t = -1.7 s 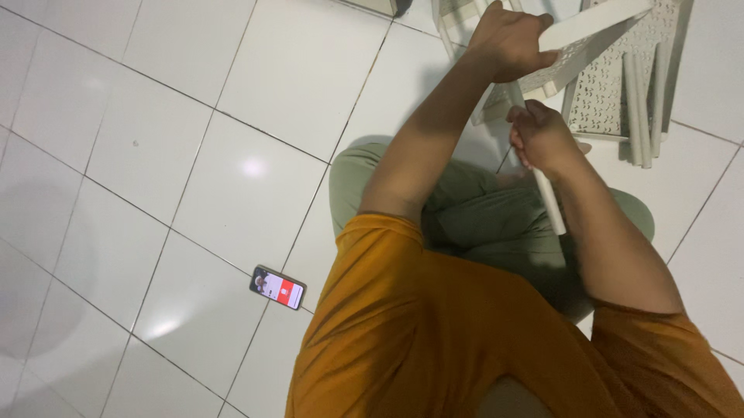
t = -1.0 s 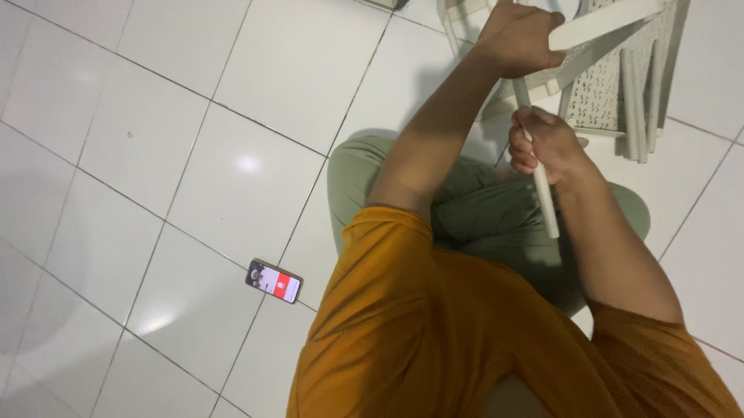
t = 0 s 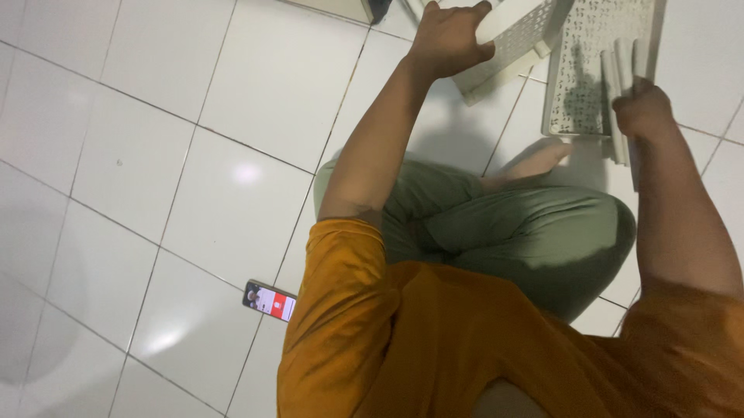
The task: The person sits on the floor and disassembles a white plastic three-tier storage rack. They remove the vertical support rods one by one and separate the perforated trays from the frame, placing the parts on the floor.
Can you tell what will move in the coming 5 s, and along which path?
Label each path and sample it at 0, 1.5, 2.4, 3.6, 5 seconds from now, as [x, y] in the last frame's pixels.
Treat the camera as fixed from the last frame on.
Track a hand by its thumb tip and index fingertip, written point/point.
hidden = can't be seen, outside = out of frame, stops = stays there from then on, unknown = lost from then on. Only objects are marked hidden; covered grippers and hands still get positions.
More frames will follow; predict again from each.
white perforated tray: hidden outside hidden [428, 25] [464, 39]
white perforated tray: [511, 41] [502, 123] [510, 114] [524, 125] [547, 139]
white plastic rod: [639, 110] [627, 94] stops
white plastic rod: hidden [495, 54] [497, 72] [558, 26] [572, 51]
white plastic rod: hidden [379, 64] [389, 61] [429, 72] [448, 79]
white plastic rod: hidden hidden hidden [434, 140] [446, 155]
white plastic rod: hidden [542, 33] [556, 52] [474, 75] [496, 84]
left hand: [488, 51]/[483, 24] outside outside/[498, 8] [400, 27]/[423, 37] [433, 7]/[442, 18]
right hand: [618, 102]/[631, 85] [496, 107]/[504, 107] [482, 130]/[485, 126] [539, 91]/[572, 54] [471, 164]/[487, 141]

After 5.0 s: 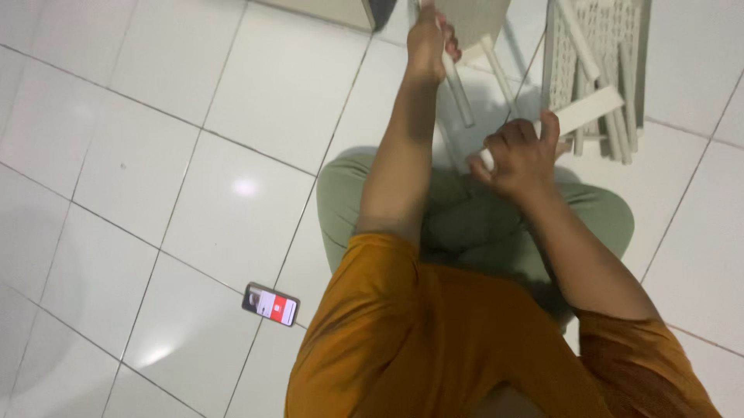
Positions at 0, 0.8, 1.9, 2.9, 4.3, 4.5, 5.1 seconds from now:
white perforated tray: [467, 26] [429, 15] [417, 6] [477, 5] [450, 16] stops
white perforated tray: [552, 128] [540, 112] [505, 123] [505, 109] [538, 140] [552, 143] [655, 57]
white plastic rod: [578, 37] [634, 1] [529, 41] [571, 30] [549, 30] [543, 40] [531, 45]
white plastic rod: [450, 67] [395, 104] [396, 64] [441, 47] [421, 51] [419, 58] [409, 61]
white plastic rod: [449, 145] [430, 100] hidden hidden [425, 113] [428, 119] [428, 110]
white plastic rod: [500, 72] hidden hidden [511, 45] [493, 64] [494, 65] [497, 74]
left hand: outside/[445, 4] [385, 63]/[393, 70] outside [442, 3]/[455, 15] outside/[422, 19] outside/[421, 25] [425, 28]/[419, 40]
right hand: [475, 154]/[491, 131] [613, 80]/[638, 52] [539, 99]/[526, 99] [554, 91]/[574, 68] [502, 165]/[498, 163] [534, 165]/[527, 161] [633, 96]/[627, 96]

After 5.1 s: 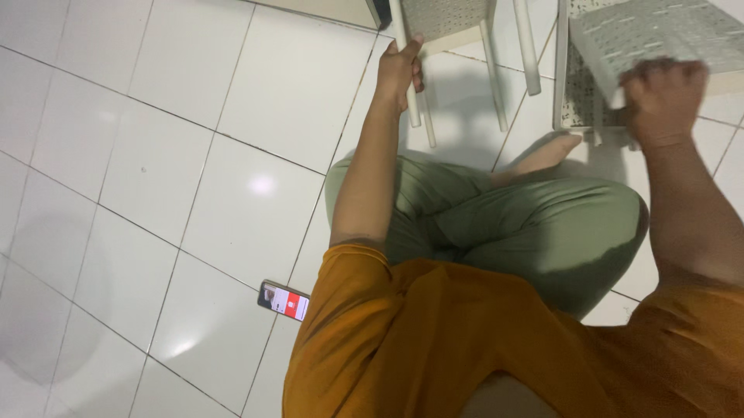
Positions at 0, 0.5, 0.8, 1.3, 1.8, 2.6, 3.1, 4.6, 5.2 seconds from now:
white perforated tray: [448, 21] [446, 18] [459, 17] [503, 9] [450, 33] [460, 35] [423, 24] [441, 47] [471, 33]
white perforated tray: [657, 49] [637, 52] [626, 56] [638, 45] stops
white plastic rod: [527, 44] [529, 57] [540, 75] [555, 89] [534, 105] [503, 116] [564, 57] [566, 44] [566, 44]
white plastic rod: [406, 67] [406, 79] [412, 90] [433, 85] [420, 174] [420, 172] [422, 164] [467, 149] [482, 110]
white plastic rod: [427, 114] [428, 119] [425, 128] [396, 46] hidden hidden [465, 91] hidden [460, 134]
white plastic rod: [494, 75] [496, 73] [497, 73] [470, 59] [505, 49] [571, 32] [518, 20] [505, 81] [513, 71]
left hand: [419, 34]/[415, 47] [415, 49]/[412, 67] [429, 72]/[426, 85] [447, 106]/[449, 113] [484, 67]/[477, 15] [449, 42]/[457, 12] [394, 25]/outside [454, 9]/[451, 6] [466, 25]/outside
right hand: [638, 90]/[631, 90] [595, 122]/[584, 95] [594, 117]/[586, 97] [584, 32]/[564, 34] [534, 43]/[519, 52] [494, 54]/[492, 77] [556, 57]/[566, 36] [435, 134]/[434, 118] [471, 90]/[461, 96]

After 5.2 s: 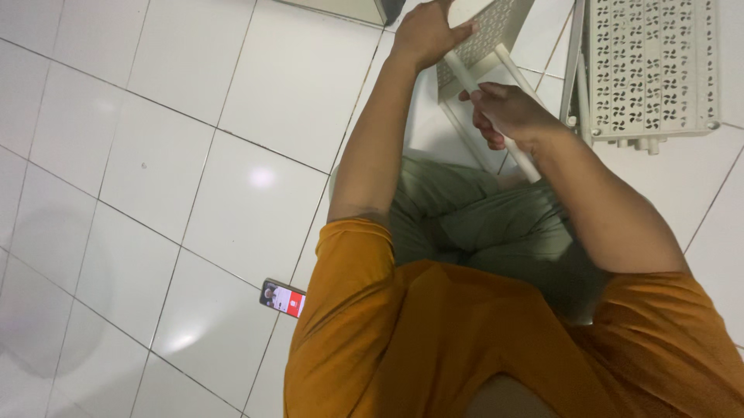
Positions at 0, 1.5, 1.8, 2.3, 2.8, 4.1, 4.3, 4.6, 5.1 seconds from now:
white perforated tray: [479, 37] hidden [490, 35] [490, 26] [431, 44] [482, 51] [480, 59] [481, 63] [477, 49]
white plastic rod: [492, 116] [570, 99] [596, 78] [584, 84] stops
white plastic rod: [465, 137] hidden [474, 127] [474, 131] [461, 127] [515, 117] [513, 121] [511, 123] [524, 113]
white plastic rod: [520, 77] hidden [542, 82] [545, 86] [521, 54] [644, 26] [643, 31] [640, 38] hidden
right hand: [478, 94]/[468, 100] [557, 112]/[564, 94] [601, 101]/[614, 76] [593, 91]/[603, 78] [522, 95]/[540, 68] [497, 123]/[506, 109] [498, 123]/[510, 113] [496, 123]/[504, 113] [517, 131]/[529, 120]

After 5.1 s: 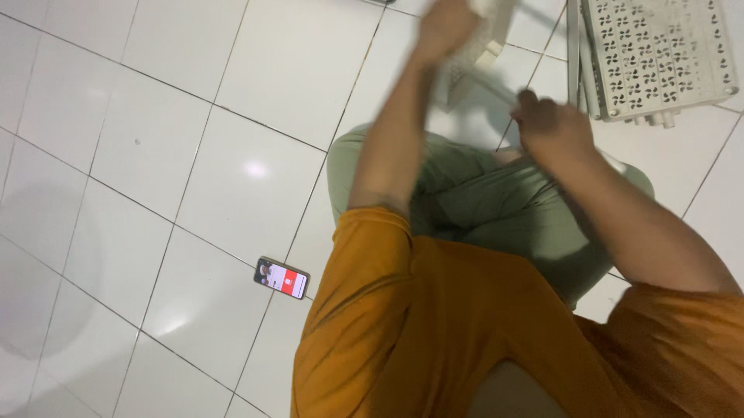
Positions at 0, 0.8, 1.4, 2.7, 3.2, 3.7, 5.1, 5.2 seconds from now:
white perforated tray: [477, 41] [447, 58] [450, 63] [408, 70] [406, 62] [423, 64] [519, 74] [511, 80]
white plastic rod: [523, 104] [595, 73] [578, 59] stops
white plastic rod: hidden hidden [569, 59] [541, 151] [621, 85] [585, 80] hidden hidden
left hand: [455, 37]/[447, 12] [420, 52]/[399, 22] [430, 67]/[424, 25] [449, 16]/[447, 21] [449, 33]/outside [403, 67]/[381, 33] [420, 100]/[422, 96] [422, 108]/[424, 104]
right hand: [516, 122]/[528, 112] [598, 89]/[606, 74] [654, 4]/[624, 16] [516, 103]/[501, 113] [614, 84]/[614, 60] [596, 76]/[602, 53] [620, 74]/[617, 69] [590, 86]/[598, 75]

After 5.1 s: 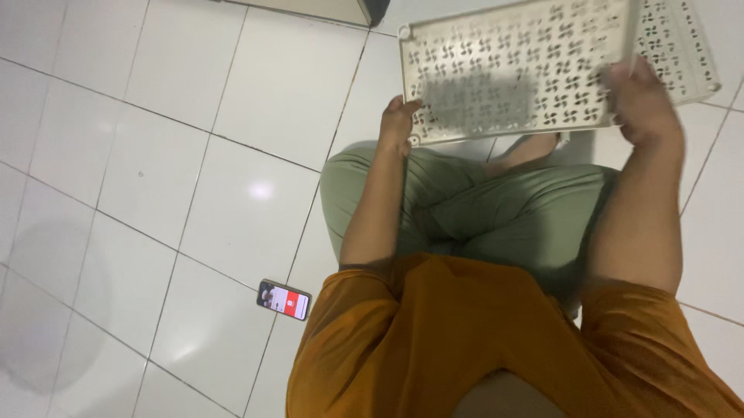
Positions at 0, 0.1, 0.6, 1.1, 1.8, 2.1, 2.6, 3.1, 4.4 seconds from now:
white perforated tray: [517, 72] [510, 79] [472, 75] [468, 92] [474, 89] [476, 88] [484, 88] [478, 87] [481, 82]
white plastic rod: hidden hidden hidden [585, 51] [585, 51] [589, 53] [591, 47] [619, 34] [611, 82]
left hand: [419, 102]/[421, 98] [423, 110]/[424, 106] [387, 101]/[383, 96] [398, 105]/[391, 93] [413, 116]/[392, 96] [416, 119]/[397, 98] [421, 121]/[406, 101] [414, 109]/[402, 91] [450, 144]/[448, 121]
right hand: [618, 67]/[615, 62] [589, 80]/[597, 69] [555, 77]/[553, 67] [510, 101]/[518, 94] [605, 88]/[614, 87] [589, 118]/[616, 104] [583, 95]/[611, 93] [620, 62]/[630, 60] [637, 66]/[641, 65]

